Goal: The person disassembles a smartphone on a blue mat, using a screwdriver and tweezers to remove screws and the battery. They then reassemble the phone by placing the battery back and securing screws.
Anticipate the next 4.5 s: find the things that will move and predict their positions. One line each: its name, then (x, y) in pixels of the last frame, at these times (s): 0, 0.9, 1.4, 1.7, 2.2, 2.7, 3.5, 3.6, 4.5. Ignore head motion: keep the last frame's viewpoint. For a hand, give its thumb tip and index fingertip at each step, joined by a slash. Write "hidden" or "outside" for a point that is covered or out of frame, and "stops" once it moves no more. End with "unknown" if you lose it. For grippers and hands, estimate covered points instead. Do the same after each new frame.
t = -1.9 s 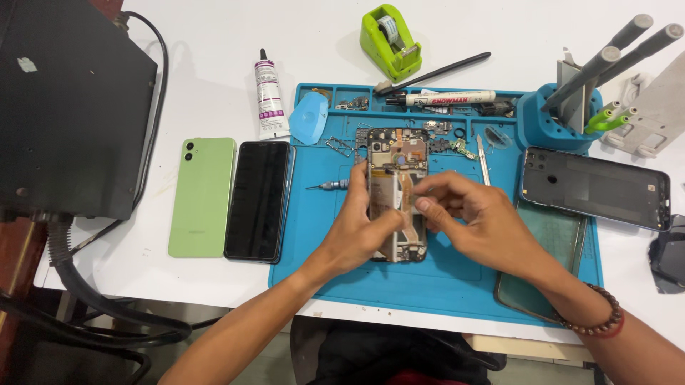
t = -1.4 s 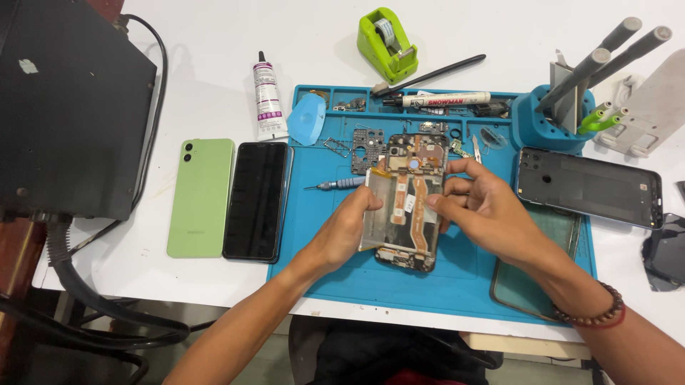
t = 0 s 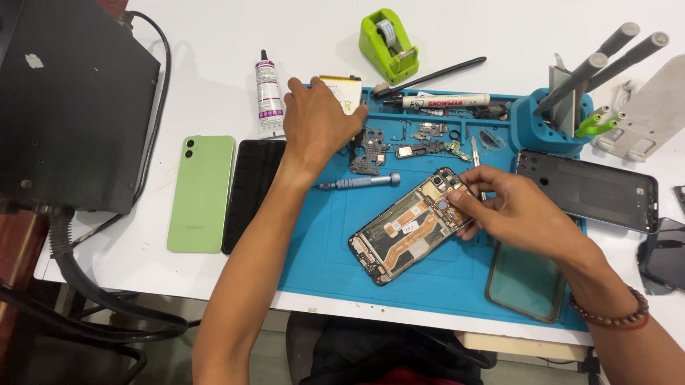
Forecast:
opened smartphone chassis: (413, 226) (415, 239) (405, 232) (405, 231) (404, 230) (404, 230) (401, 235) stops
white and yellow phone battery: (338, 104) (338, 121) stops
blue precision screwdriver: (358, 182) (363, 185) (394, 143) (379, 143) (344, 167) (342, 175) (361, 179) (375, 192) (389, 201)
left hand: (364, 111)/(318, 94) (355, 197)/(358, 183) (396, 163)/(394, 119) (391, 153)/(373, 75) (362, 187)/(351, 176) (345, 204)/(336, 195) (376, 242)/(353, 192) (384, 266)/(364, 205) (388, 267)/(372, 209)
right hand: (449, 195)/(455, 193) (443, 269)/(443, 186) (426, 278)/(457, 205) (421, 220)/(421, 200) (379, 219)/(371, 202) (382, 218)/(376, 211) (406, 227)/(401, 211) (412, 225)/(404, 213) (422, 233)/(410, 216)

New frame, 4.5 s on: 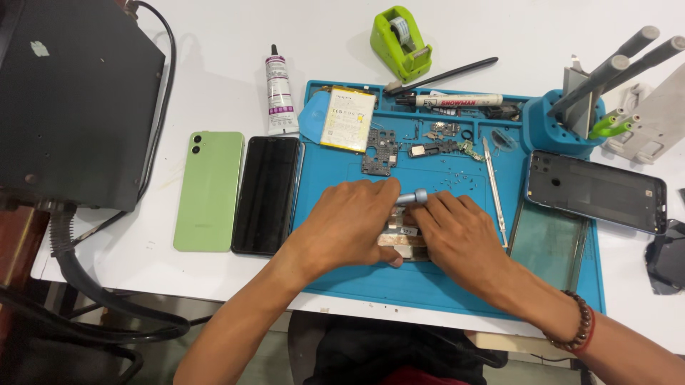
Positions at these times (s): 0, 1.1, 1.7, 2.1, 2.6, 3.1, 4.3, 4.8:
opened smartphone chassis: (405, 234) (411, 235) (410, 234) (412, 231) (416, 231) (415, 229) (419, 233) (420, 234)
left hand: (397, 266)/(382, 208) (396, 265)/(379, 206) (393, 265)/(378, 207) (399, 265)/(381, 210) (396, 264)/(379, 210) (395, 258)/(378, 210) (388, 235)/(376, 205) (389, 240)/(377, 207)
right hand: (430, 232)/(419, 215) (409, 243)/(399, 228) (412, 245)/(399, 234) (404, 241)/(397, 230) (392, 238)/(387, 222) (395, 244)/(390, 229) (425, 264)/(411, 246) (456, 240)/(452, 216)

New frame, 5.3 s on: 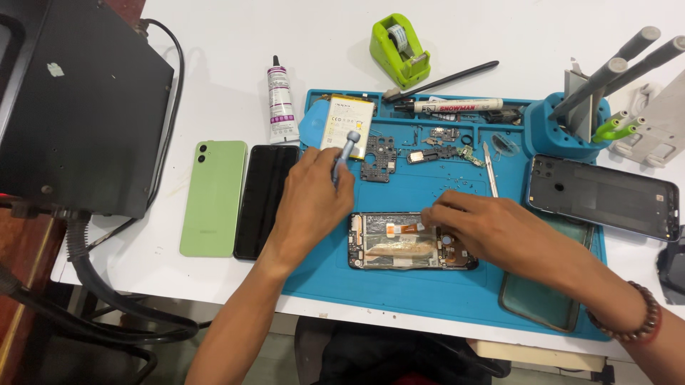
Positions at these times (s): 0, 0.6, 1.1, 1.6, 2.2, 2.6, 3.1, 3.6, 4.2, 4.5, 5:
opened smartphone chassis: (413, 241) (409, 239) (414, 240) (422, 218) (433, 148) (437, 179) (419, 169) (404, 161) (405, 167) (401, 167) (398, 170)
blue precision screwdriver: (338, 169) (302, 140) (310, 178) stops
left hand: (344, 165)/(342, 154) (319, 160)/(304, 141) (390, 277)/(404, 199) (400, 262)/(401, 200) (393, 138)/(443, 139) (404, 160)/(460, 166) (382, 159)/(435, 151) (367, 161)/(415, 133) (372, 161)/(407, 133) (340, 150)/(407, 123) (340, 151)/(418, 138)
right hand: (457, 234)/(424, 214) (421, 215)/(412, 205) (429, 219)/(421, 211) (456, 200)/(451, 183) (458, 174)/(452, 141) (446, 183)/(455, 142) (438, 202)/(451, 184) (400, 242)/(406, 191) (409, 237)/(410, 191) (408, 241)/(410, 195) (405, 250)/(406, 196)

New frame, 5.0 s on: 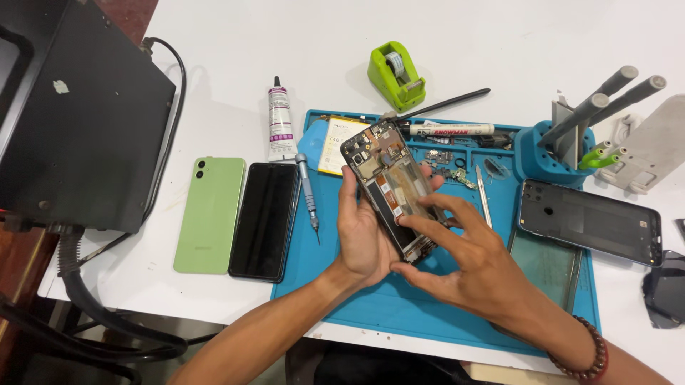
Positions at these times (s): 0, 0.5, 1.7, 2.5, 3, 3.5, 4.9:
opened smartphone chassis: (396, 192) (398, 202) (396, 199) (400, 200) (424, 200) (442, 192) (436, 212)
left hand: (340, 172)/(416, 162) (344, 175)/(411, 163) (341, 177)/(414, 163) (344, 170)/(418, 165) (411, 192)/(400, 147) (421, 200)/(400, 149) (446, 249)/(485, 240)
right hand: (401, 272)/(404, 218) (404, 278)/(401, 225) (405, 280)/(403, 228) (409, 278)/(419, 218) (427, 247)/(430, 183) (478, 188)/(456, 180) (502, 207)/(457, 171)

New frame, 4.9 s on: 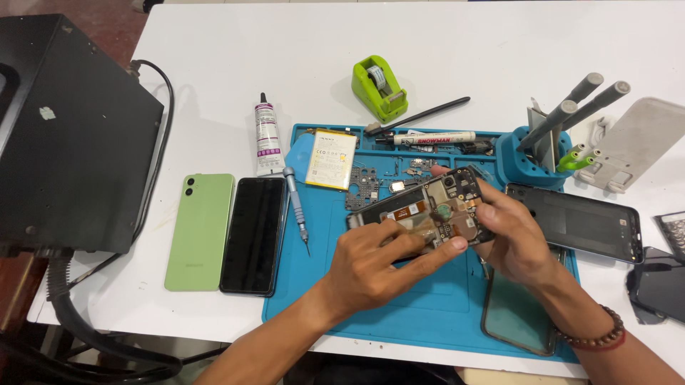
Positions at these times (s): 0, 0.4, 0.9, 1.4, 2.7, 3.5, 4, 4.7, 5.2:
opened smartphone chassis: (420, 216) (432, 213) (422, 222) (428, 225) (429, 225) (426, 226) stops
left hand: (431, 252)/(466, 242) (423, 226)/(418, 196) (420, 218)/(404, 201) (424, 229)/(416, 205) (422, 226)/(419, 202) (422, 228)/(419, 198) (415, 226)/(417, 200) (415, 228)/(417, 205) (410, 232)/(410, 221)
right hand: (483, 209)/(439, 175) (487, 191)/(449, 172) (451, 222)/(441, 189) (439, 222)/(451, 201) (440, 223)/(446, 200) (440, 220)/(451, 208) (443, 218)/(448, 206) stops

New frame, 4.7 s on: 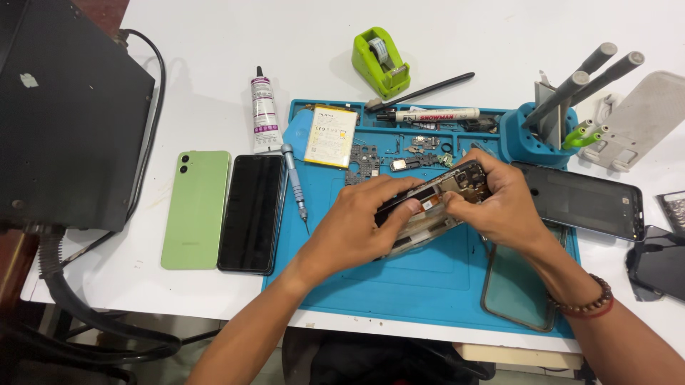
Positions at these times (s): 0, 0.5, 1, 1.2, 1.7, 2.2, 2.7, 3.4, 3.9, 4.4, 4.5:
opened smartphone chassis: (427, 211) (425, 210) (419, 207) (417, 209) (384, 251) (394, 246) stops
left hand: (417, 207)/(418, 184) (411, 211)/(411, 200) (418, 202)/(398, 204) (421, 200)/(395, 206) (399, 245)/(370, 237) (399, 233)/(388, 205) (359, 237)/(366, 232) (373, 241)/(367, 229) (373, 238)/(374, 230) (372, 235)/(373, 229) (368, 229)/(368, 217)
right hand: (445, 197)/(456, 189) (447, 194)/(454, 185) (439, 203)/(443, 181) (436, 203)/(439, 183) (461, 162)/(448, 168) (412, 259)/(414, 240) (396, 267)/(399, 257) (394, 230)/(396, 220) (392, 248)/(385, 216) (401, 234)/(407, 222) (402, 231)/(408, 222)

